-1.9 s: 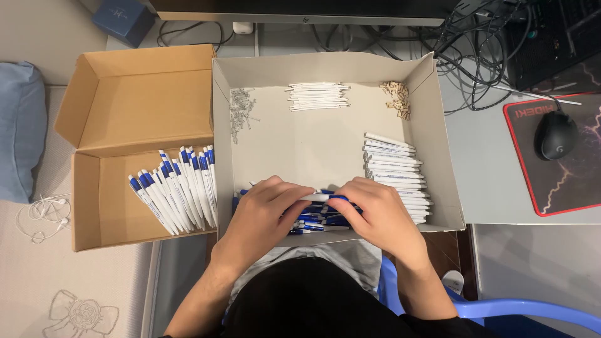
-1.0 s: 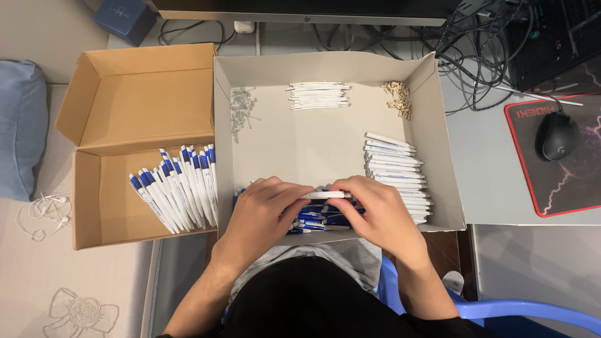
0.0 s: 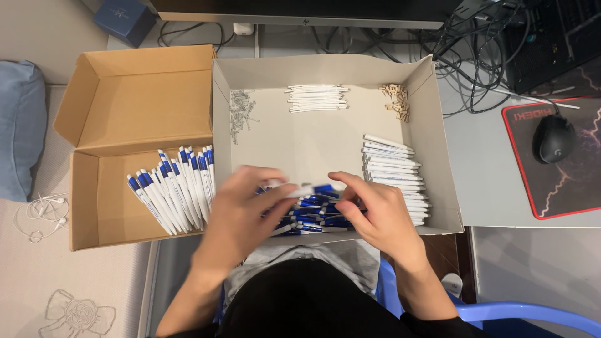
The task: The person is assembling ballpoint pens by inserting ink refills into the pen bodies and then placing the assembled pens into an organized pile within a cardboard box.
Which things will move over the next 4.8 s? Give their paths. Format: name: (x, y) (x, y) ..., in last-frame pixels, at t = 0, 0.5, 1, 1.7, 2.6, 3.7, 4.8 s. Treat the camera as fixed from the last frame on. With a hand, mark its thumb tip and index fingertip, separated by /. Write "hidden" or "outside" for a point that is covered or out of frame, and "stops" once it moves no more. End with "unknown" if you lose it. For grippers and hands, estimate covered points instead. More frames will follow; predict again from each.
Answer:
assembled white and blue pen: (299, 192) (137, 175) (170, 177) (167, 155) stops
thin white ink refill: hidden hidden hidden hidden hidden (306, 93) (348, 188)
left hand: (292, 196)/(295, 190) (140, 176)/(125, 148) (168, 178)/(155, 159) (133, 149)/(139, 147) (286, 111)/(288, 103) (291, 103)/(294, 102) (255, 118)/(258, 119)
right hand: (337, 199)/(333, 180) (324, 202)/(322, 196) (326, 206)/(322, 200) (327, 206)/(324, 201) (327, 205)/(321, 202) (340, 182)/(333, 179) (340, 180)/(333, 189)

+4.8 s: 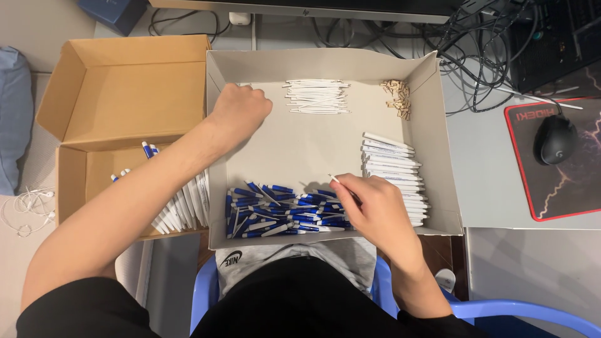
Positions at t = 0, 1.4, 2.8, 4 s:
thin white ink refill: (346, 191) (345, 191) (350, 178) (348, 181)
left hand: (250, 115)/(254, 116) (246, 112)/(248, 116) (291, 174)/(286, 173) (272, 120)/(275, 123)
right hand: (338, 183)/(331, 192) (338, 186)/(330, 194) (352, 184)/(337, 177) (350, 178)/(336, 172)

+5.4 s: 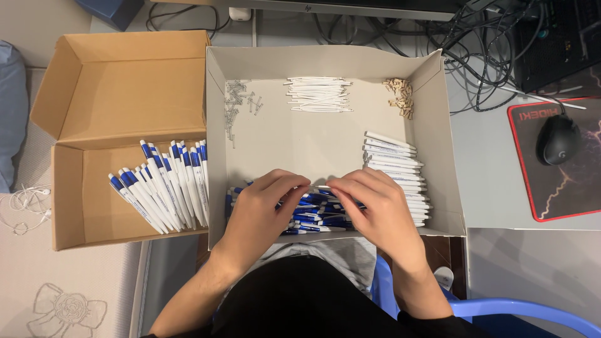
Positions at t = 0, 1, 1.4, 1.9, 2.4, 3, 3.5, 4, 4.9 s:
thin white ink refill: (331, 189) (327, 197) (326, 198) (324, 199) (320, 205) (310, 202) hidden hidden hidden
small metal spring: (311, 185) (321, 197) hidden hidden hidden hidden hidden hidden hidden
left hand: (301, 187)/(310, 181) (311, 201)/(321, 196) (315, 202)/(327, 200) (314, 203)/(323, 199) (316, 205)/(325, 200) (313, 206)/(319, 200) (321, 207)/(317, 204) (317, 208)/(324, 203) (317, 209)/(323, 204)
right hand: (334, 187)/(323, 185) (331, 195)/(322, 201) (331, 200)/(324, 206) (329, 199)/(318, 201) (328, 204)/(324, 202) (384, 176)/(376, 169) (400, 183)/(408, 183) (404, 181)/(401, 173) (398, 176)/(400, 173)

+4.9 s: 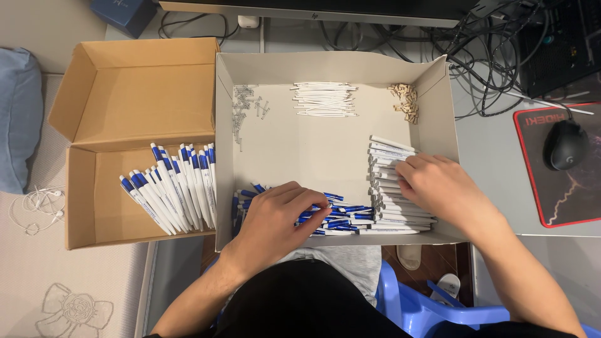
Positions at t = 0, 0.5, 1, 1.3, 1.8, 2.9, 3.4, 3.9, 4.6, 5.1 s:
white pen barrel: (398, 166) (390, 174) (379, 195) (355, 186) (351, 187) (348, 189) (339, 196) (337, 191) (333, 204) (319, 202)
left hand: (322, 211)/(329, 206) (324, 202)/(327, 196) (313, 194)/(320, 192) (317, 193)/(321, 193) (312, 190)/(317, 187) (313, 190)/(315, 190) (317, 202)/(330, 189) (315, 199)/(330, 183) (326, 213)/(333, 198) (320, 206)/(330, 195)
right hand: (403, 180)/(405, 177) (399, 187)/(383, 163) (356, 192)/(371, 204) (352, 192)/(345, 183) (349, 190)/(339, 183) (346, 192)/(335, 183) (338, 200)/(327, 194) (350, 198)/(331, 187) (341, 207)/(332, 195) (369, 184)/(369, 154)

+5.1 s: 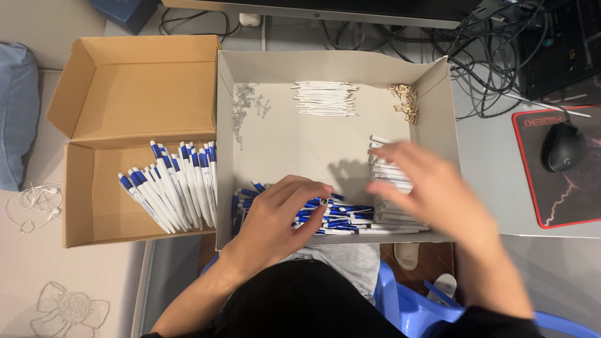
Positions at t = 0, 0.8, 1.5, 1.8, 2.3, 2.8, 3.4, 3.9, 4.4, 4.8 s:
white pen barrel: (322, 202) (324, 205) (324, 206) (325, 205) (316, 194) (314, 190) (316, 192) (315, 192) (316, 193) (317, 198)
blue pen top with white clip: hidden hidden hidden hidden hidden hidden (331, 191) (333, 184) (341, 188) (348, 179)
left hand: (322, 206)/(333, 195) (322, 209)/(334, 199) (322, 211)/(333, 200) (322, 211)/(333, 200) (315, 199)/(324, 188) (313, 195)/(318, 184) (316, 197)/(320, 186) (316, 198)/(324, 184) (316, 199)/(323, 186) (316, 205)/(329, 194)
right hand: (371, 184)/(372, 155) (398, 119)/(395, 107) (403, 111)/(396, 108) (403, 105)/(396, 101) (403, 109)/(391, 105) (349, 182)/(342, 182) (340, 195)/(338, 189) (344, 183)/(340, 179) (348, 189)/(354, 184) (359, 175)/(370, 177)

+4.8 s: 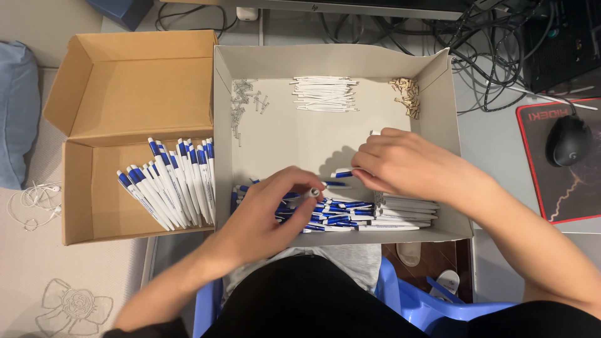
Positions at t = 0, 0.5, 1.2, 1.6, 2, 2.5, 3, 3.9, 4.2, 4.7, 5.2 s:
white pen barrel: (313, 193) (314, 175) (306, 168) (305, 168) (305, 168) (308, 171) (307, 171) (305, 171) (305, 169) (309, 166) (321, 186)
blue pen top with white clip: (343, 174) (347, 174) (333, 163) (330, 161) (331, 161) (332, 162) (328, 161) (327, 163) (327, 161) (357, 165) (344, 184)
small tan clicker piece: hidden hidden (362, 166) (364, 165) (355, 155) (345, 163) (342, 163) (340, 164) (343, 161) hidden hidden
left hand: (312, 201)/(325, 190) (332, 183)/(341, 176) (332, 179)/(336, 171) (331, 179)/(334, 172) (331, 179)/(335, 173) (334, 184)/(336, 175) (328, 181)/(332, 175) (327, 179)/(331, 176) (329, 179)/(332, 174) (302, 171)/(332, 131) (315, 189)/(320, 185)
right hand: (357, 170)/(369, 172) (351, 178)/(343, 173) (376, 153)/(352, 139) (386, 144)/(365, 163) (368, 151)/(356, 154) (348, 170)/(349, 169) (347, 166)/(343, 168) (343, 172)/(342, 167) (340, 173)/(340, 154) (363, 168)/(362, 157) (352, 189)/(345, 180)

